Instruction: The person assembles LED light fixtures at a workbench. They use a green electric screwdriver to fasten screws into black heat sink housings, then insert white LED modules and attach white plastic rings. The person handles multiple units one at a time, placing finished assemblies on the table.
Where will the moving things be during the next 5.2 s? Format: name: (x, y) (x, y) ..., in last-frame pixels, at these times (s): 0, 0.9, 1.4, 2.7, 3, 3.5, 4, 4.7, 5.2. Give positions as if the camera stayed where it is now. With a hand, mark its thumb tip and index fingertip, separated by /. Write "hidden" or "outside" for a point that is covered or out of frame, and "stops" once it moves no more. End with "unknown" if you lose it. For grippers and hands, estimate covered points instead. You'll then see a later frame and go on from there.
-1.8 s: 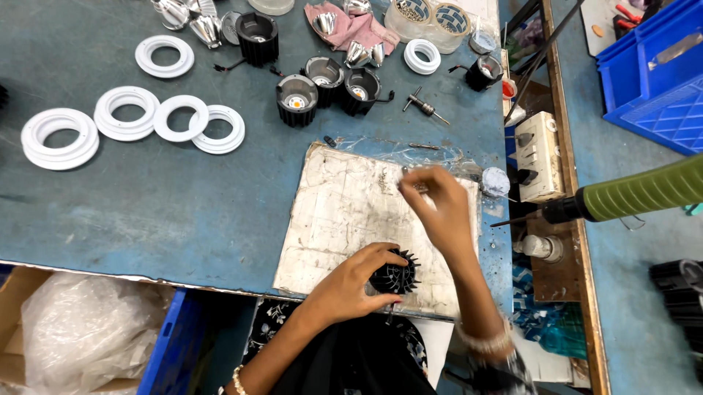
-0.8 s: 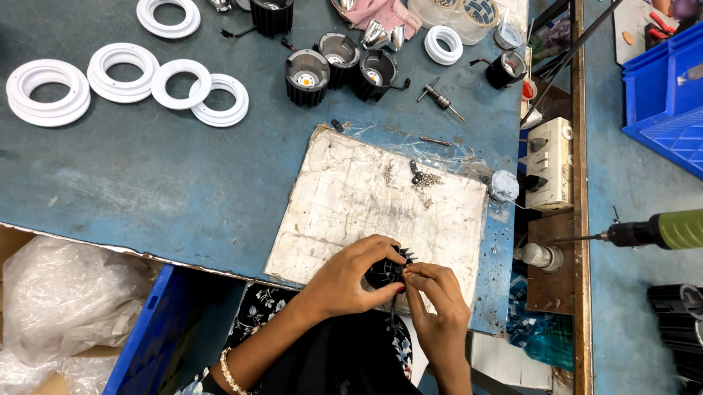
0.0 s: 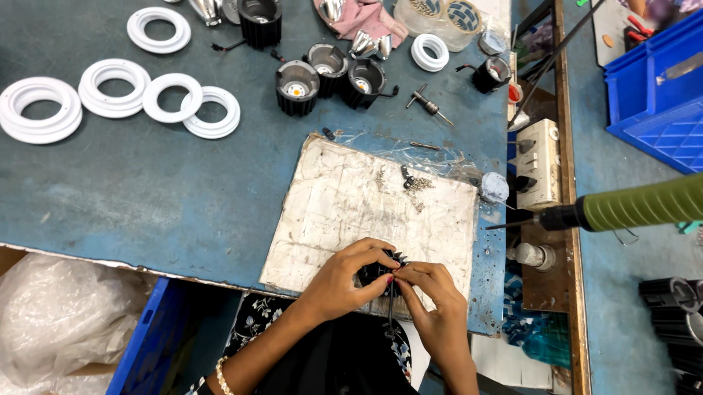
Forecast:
right hand: (399, 284)/(400, 272) (404, 306)/(399, 291) (402, 307)/(396, 291) (427, 208)/(423, 199) (416, 199)/(416, 194) (445, 227)/(442, 215) (474, 222)/(470, 217) (517, 243)/(517, 242) (496, 250)/(504, 251)

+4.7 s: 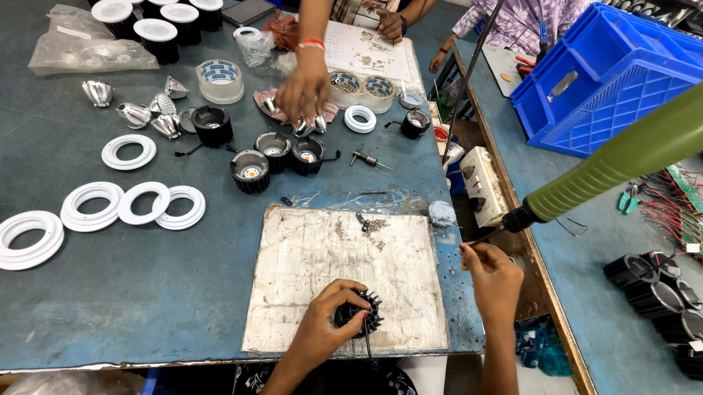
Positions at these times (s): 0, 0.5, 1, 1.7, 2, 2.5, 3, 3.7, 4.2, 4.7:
green electric screwdriver: (615, 162) (615, 162) (615, 162) (553, 204) (528, 239) (523, 239) (512, 242) (498, 249) (521, 243) (582, 263)
left hand: (363, 316)/(364, 309) (364, 314)/(367, 307) (364, 314)/(365, 307) (364, 310)/(364, 301) (365, 309)/(365, 301) (364, 311)/(365, 303) (365, 311)/(364, 305) (364, 310)/(363, 302) (362, 308)/(362, 300) (365, 240)/(363, 237)
right hand: (463, 248)/(465, 247) (447, 259)/(456, 258) (522, 223)/(506, 210) (633, 226)/(519, 213) (603, 270)/(489, 244) (581, 272)/(476, 248) (571, 277)/(467, 250) (540, 296)/(444, 255) (599, 284)/(488, 251) (658, 297)/(529, 266)

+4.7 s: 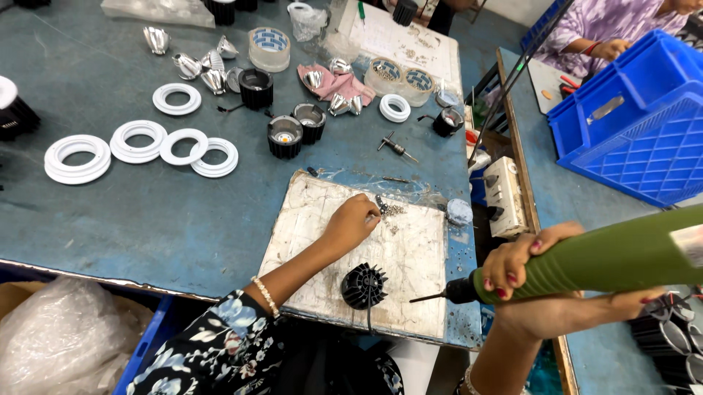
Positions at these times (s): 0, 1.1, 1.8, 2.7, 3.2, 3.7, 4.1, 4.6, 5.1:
green electric screwdriver: (593, 260) (603, 287) (598, 280) (548, 238) (531, 237) (527, 238) (531, 242) (533, 253) (521, 255)
left hand: (378, 220)/(377, 217) (378, 300)/(375, 286) (381, 310)/(374, 284) (360, 307)/(349, 243) (368, 315)/(359, 248) (368, 316)/(379, 280) (389, 317)/(374, 260) (387, 317)/(376, 274) (373, 309)/(377, 277)
right hand: (661, 310)/(538, 262) (693, 355)/(583, 285) (672, 348)/(561, 281) (584, 285)/(487, 237) (537, 278)/(467, 236) (439, 229)/(453, 224) (448, 234)/(461, 226) (460, 240)/(472, 232) (447, 233)/(466, 233)

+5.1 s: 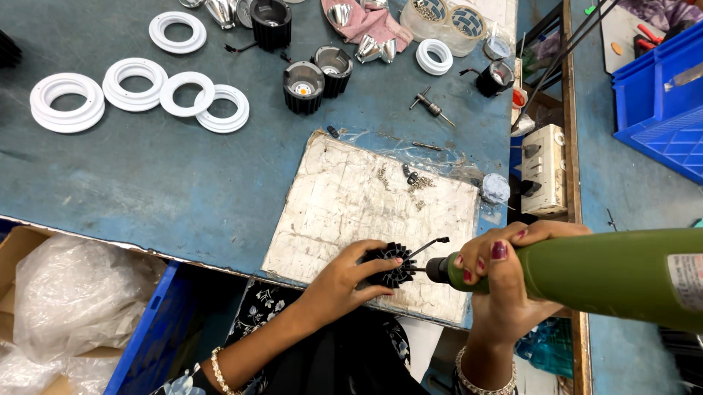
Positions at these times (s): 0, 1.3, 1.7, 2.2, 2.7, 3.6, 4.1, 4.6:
green electric screwdriver: (588, 272) (598, 305) (590, 295) (590, 299) (620, 272) (589, 265) (571, 262) (571, 252)
left hand: (390, 296)/(399, 263) (394, 299)/(397, 268) (393, 301)/(397, 270) (394, 301)/(398, 270) (396, 300)/(399, 267) (395, 301)/(391, 242) stops
right hand: (501, 239)/(525, 241) (481, 258)/(509, 256) (474, 254)/(502, 250) (477, 254)/(506, 254) (517, 245)/(544, 240) (517, 238)/(533, 240) (493, 238)/(515, 236) (501, 228)/(521, 227)

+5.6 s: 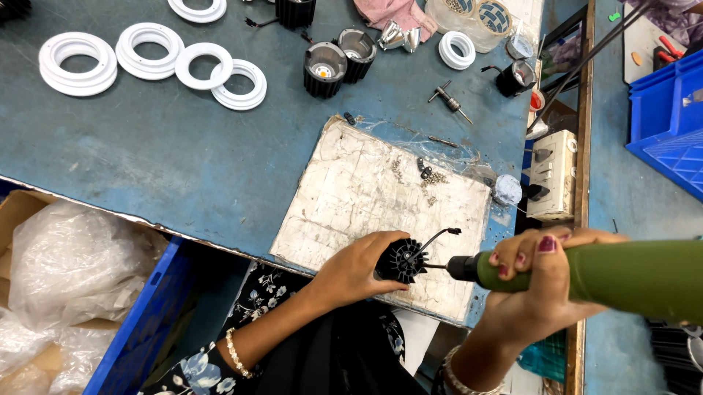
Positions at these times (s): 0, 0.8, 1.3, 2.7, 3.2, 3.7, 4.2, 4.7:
black finned heat sink housing: (402, 261) (404, 261) (393, 115) (411, 84) stops
green electric screwdriver: (604, 276) outside outside stops
black finned heat sink housing: hidden hidden (688, 350) (688, 350) (689, 351) (665, 374) (426, 327) (368, 262)
left hand: (407, 292)/(406, 234) (406, 294)/(409, 232) (409, 108)/(365, 86) unknown
right hand: (551, 237)/(569, 246) outside (465, 261)/(487, 253) outside (688, 349)/outside (689, 387)/outside outside/(529, 393) (440, 332)/(435, 310)

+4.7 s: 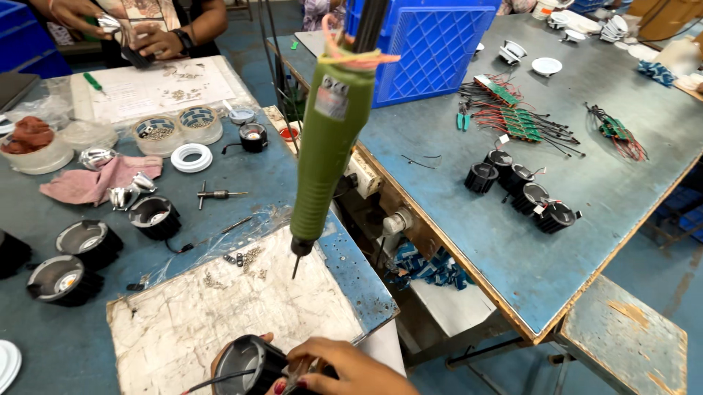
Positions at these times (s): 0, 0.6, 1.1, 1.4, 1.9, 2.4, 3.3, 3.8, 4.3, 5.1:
black finned heat sink housing: (250, 368) (284, 362) (288, 365) (295, 362) (296, 376) (285, 364) (260, 369) (260, 369) (260, 369) (264, 364)
small white LED module: hidden outside outside (259, 394) (296, 387) (301, 336) (261, 342) (265, 344) (267, 348) (270, 351)
left hand: (299, 367)/(281, 332) (296, 394)/(261, 337) (300, 388)/(268, 342) outside/(273, 338) outside/(287, 345) (307, 384)/(272, 340) (264, 359)/(249, 340) (257, 369)/(252, 350) (260, 364)/(259, 358) (263, 361)/(267, 362)
right hand: (305, 375)/(297, 359) (308, 379)/(299, 365) outside/(304, 388) outside/(324, 388) (316, 380)/(299, 371) (306, 338)/(299, 332) (277, 349)/(265, 331) (278, 344)/(271, 336) (277, 347)/(269, 342) (282, 394)/(264, 328)

